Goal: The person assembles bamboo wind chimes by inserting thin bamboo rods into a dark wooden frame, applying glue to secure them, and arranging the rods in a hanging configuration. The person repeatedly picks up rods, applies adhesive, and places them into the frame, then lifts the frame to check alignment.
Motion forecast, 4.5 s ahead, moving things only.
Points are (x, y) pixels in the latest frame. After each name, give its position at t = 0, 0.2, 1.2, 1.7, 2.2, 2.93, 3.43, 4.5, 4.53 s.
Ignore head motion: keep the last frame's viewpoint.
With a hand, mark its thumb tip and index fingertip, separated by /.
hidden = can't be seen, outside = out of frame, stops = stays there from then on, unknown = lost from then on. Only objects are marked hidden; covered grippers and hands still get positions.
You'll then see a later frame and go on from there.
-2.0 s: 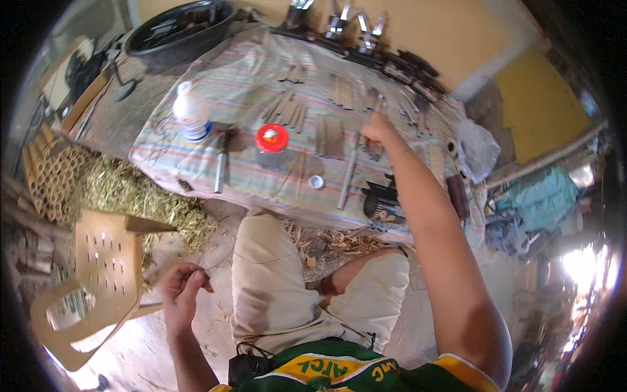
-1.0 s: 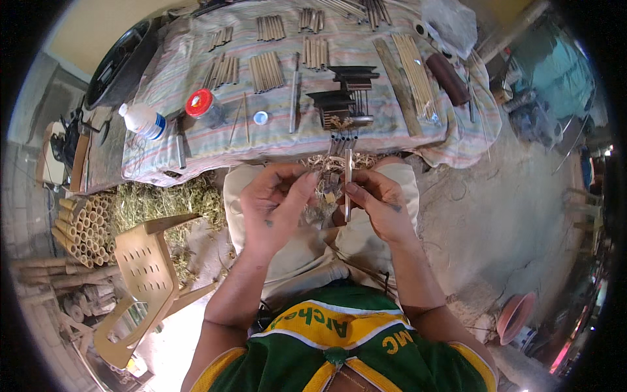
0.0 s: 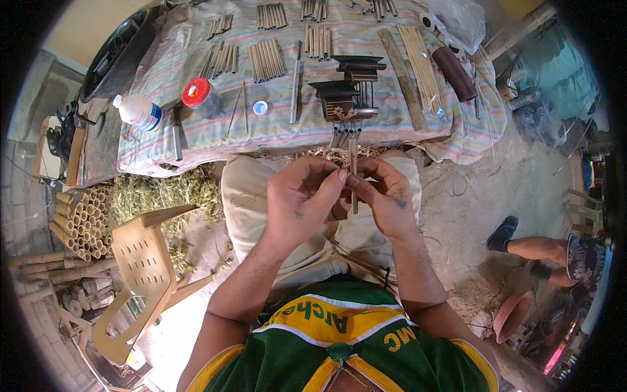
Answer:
silver chime tube: (354, 176) (353, 176) (337, 167) (328, 180) (342, 161) (350, 150) (346, 128) outside outside
left hand: (344, 175)/(341, 172) (342, 175)/(339, 172) (341, 174)/(334, 154) (246, 185)/(245, 173) (170, 226)/(163, 215) (306, 173)/(301, 165) (324, 145)/(325, 150) unknown
right hand: (352, 178)/(349, 168) (352, 179)/(349, 167) (346, 189)/(346, 175) (341, 192)/(342, 180) (348, 177)/(354, 166) (356, 164)/(360, 153) (362, 127)/(379, 109) unknown

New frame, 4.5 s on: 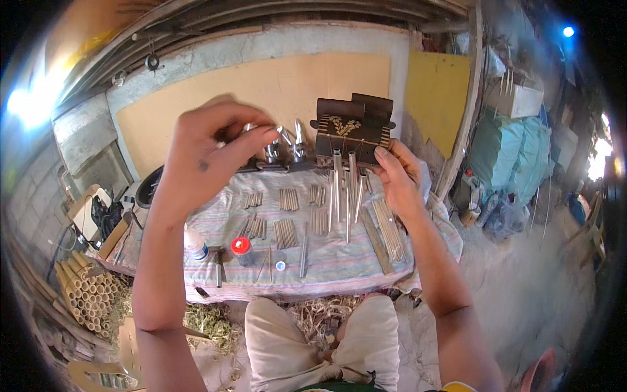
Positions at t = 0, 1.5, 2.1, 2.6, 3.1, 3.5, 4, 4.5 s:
dark wooden wind chime frame: (353, 127) (321, 108) (326, 105) (327, 102) (322, 103) (321, 103) (322, 104) (320, 120)
silver chime tube: (360, 196) (338, 185) (346, 194) (350, 196) (344, 195) (343, 192) (344, 197) (342, 210)
left hand: (266, 136)/(261, 130) (350, 83)/(327, 55) (357, 78)/(332, 47) (362, 79)/(336, 50) (356, 78)/(330, 46) (355, 79)/(330, 47) (353, 77)/(330, 49) (351, 95)/(326, 69)
right hand: (382, 150)/(370, 145) (370, 120)/(348, 111) (381, 114)/(351, 103) (386, 113)/(355, 98) (381, 110)/(354, 102) (379, 110)/(352, 97) (369, 114)/(343, 103) (355, 135)/(337, 127)

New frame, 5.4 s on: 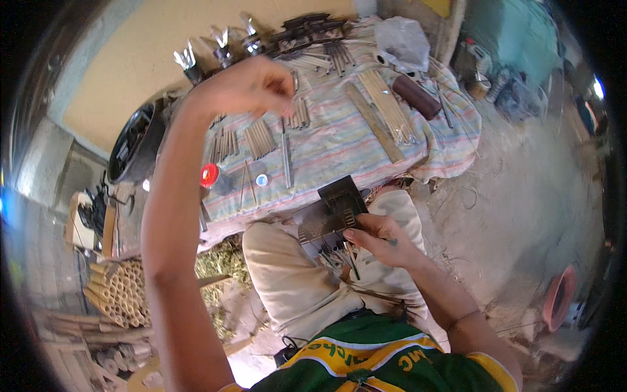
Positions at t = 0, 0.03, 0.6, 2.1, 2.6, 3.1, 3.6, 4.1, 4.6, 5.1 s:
silver chime tube: (353, 262) (353, 261) (351, 235) hidden hidden hidden (340, 241) stops
short thin bamboo stick: (242, 186) (242, 186) (243, 175) (309, 204) (310, 208) (316, 216) (271, 198) (244, 186) stops
long thin bamboo stick: (252, 182) (252, 182) (252, 182) (252, 182) (252, 182) (252, 182) (250, 173) (188, 176) (179, 179) (179, 178)
left hand: (289, 115)/(283, 104) (295, 101)/(289, 91) (242, 186)/(239, 180) (321, 214)/(317, 203) (322, 216)/(321, 208) (329, 221)/(330, 214) (252, 187)/(250, 186) (207, 175)/(206, 174) (197, 175)/(193, 174) (198, 175)/(194, 175)
right hand: (348, 234)/(353, 240) (349, 233)/(352, 237) (351, 219)/(347, 220) (342, 224)/(344, 230) (340, 224)/(340, 229) (342, 223)/(340, 227) (343, 219)/(347, 229) (349, 215)/(353, 223) (349, 216)/(348, 221) (347, 218)/(345, 219)

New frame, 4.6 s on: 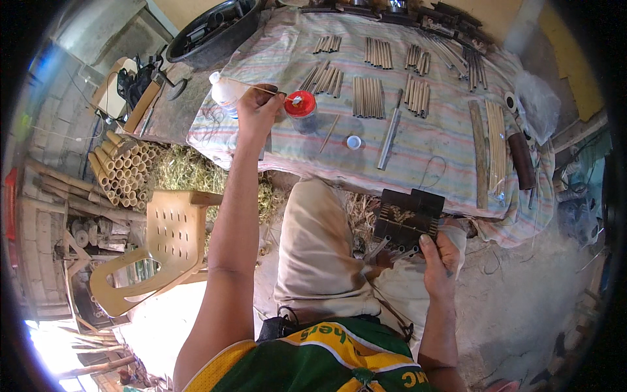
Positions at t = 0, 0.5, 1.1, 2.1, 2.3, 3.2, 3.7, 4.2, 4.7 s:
dark wooden wind chime frame: (408, 219) (407, 218) (407, 215) (423, 211) (427, 212) (414, 212) (416, 210) (420, 201) (421, 206)
long thin bamboo stick: (258, 88) (259, 87) (267, 90) (406, 207) (414, 226) (349, 148) (326, 127) stops
small metal-handled hammer: (267, 132) (267, 132) (267, 132) (267, 132) (267, 132) (267, 132) (263, 123) (390, 225) (408, 232)
left hand: (282, 95)/(277, 91) (284, 95)/(278, 92) (289, 94)/(287, 93) (412, 221)/(411, 211) (415, 228)/(418, 224) (358, 157)/(355, 146) (259, 135)/(253, 131) (366, 244)/(363, 234) (386, 253)/(381, 236)
right hand: (425, 236)/(419, 239) (422, 236)/(418, 235) (422, 234)/(422, 248) (415, 235)/(411, 235) (415, 235)/(414, 243) (420, 229)/(418, 238) (428, 226)/(423, 229) (431, 217)/(427, 226) (429, 229)/(427, 240)

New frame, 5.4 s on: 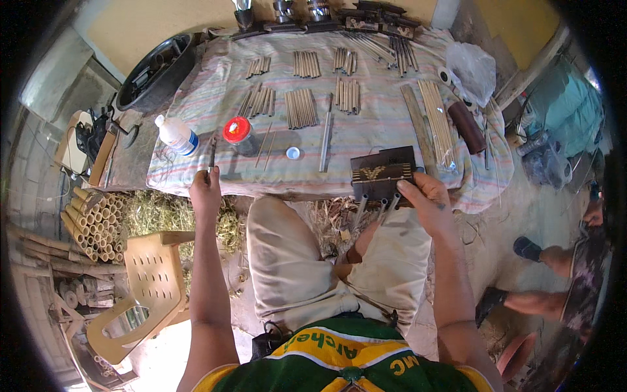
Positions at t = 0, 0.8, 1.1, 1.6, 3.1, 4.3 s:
dark wooden wind chime frame: (383, 173) (418, 175) (412, 169) (389, 153) (388, 147) (388, 141)
thin black thread: hidden hidden hidden hidden (404, 125) (408, 111)
knife with long metal handle: (326, 134) (328, 105) (368, 156) (295, 51) (279, 14) (375, 116)
left hand: (213, 165)/(210, 174) (321, 132)/(319, 126) (378, 179)/(385, 164) (314, 76)/(313, 81) (305, 11)/(298, 17) (362, 123)/(369, 116)
right hand: (402, 182)/(397, 187) (443, 178)/(435, 171) (434, 176)/(430, 167) (407, 151)/(405, 146) (411, 128)/(412, 126) (410, 111)/(415, 110)

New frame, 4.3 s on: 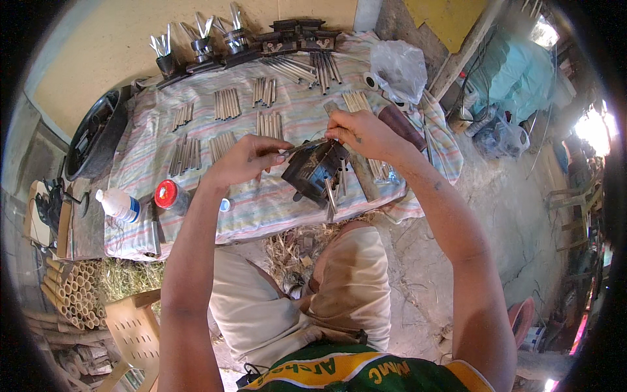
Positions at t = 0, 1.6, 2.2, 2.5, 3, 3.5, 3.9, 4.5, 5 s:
dark wooden wind chime frame: (315, 170) (317, 170) (317, 170) (319, 170) (327, 157) outside hidden hidden hidden
thin black thread: (328, 135) (337, 106) (330, 112) (316, 124) hidden hidden hidden hidden hidden
knife with long metal handle: (294, 150) (253, 192) (252, 194) (254, 191) stops
left hand: (282, 161)/(290, 150) (255, 187)/(249, 170) (256, 189)/(249, 174) (262, 178)/(255, 165) (293, 181)/(293, 159) outside unknown
right hand: (330, 135)/(336, 131) (336, 105)/(341, 109) (335, 116)/(343, 124) (324, 136)/(335, 153) (348, 165)/(346, 168) (456, 13)/outside unknown

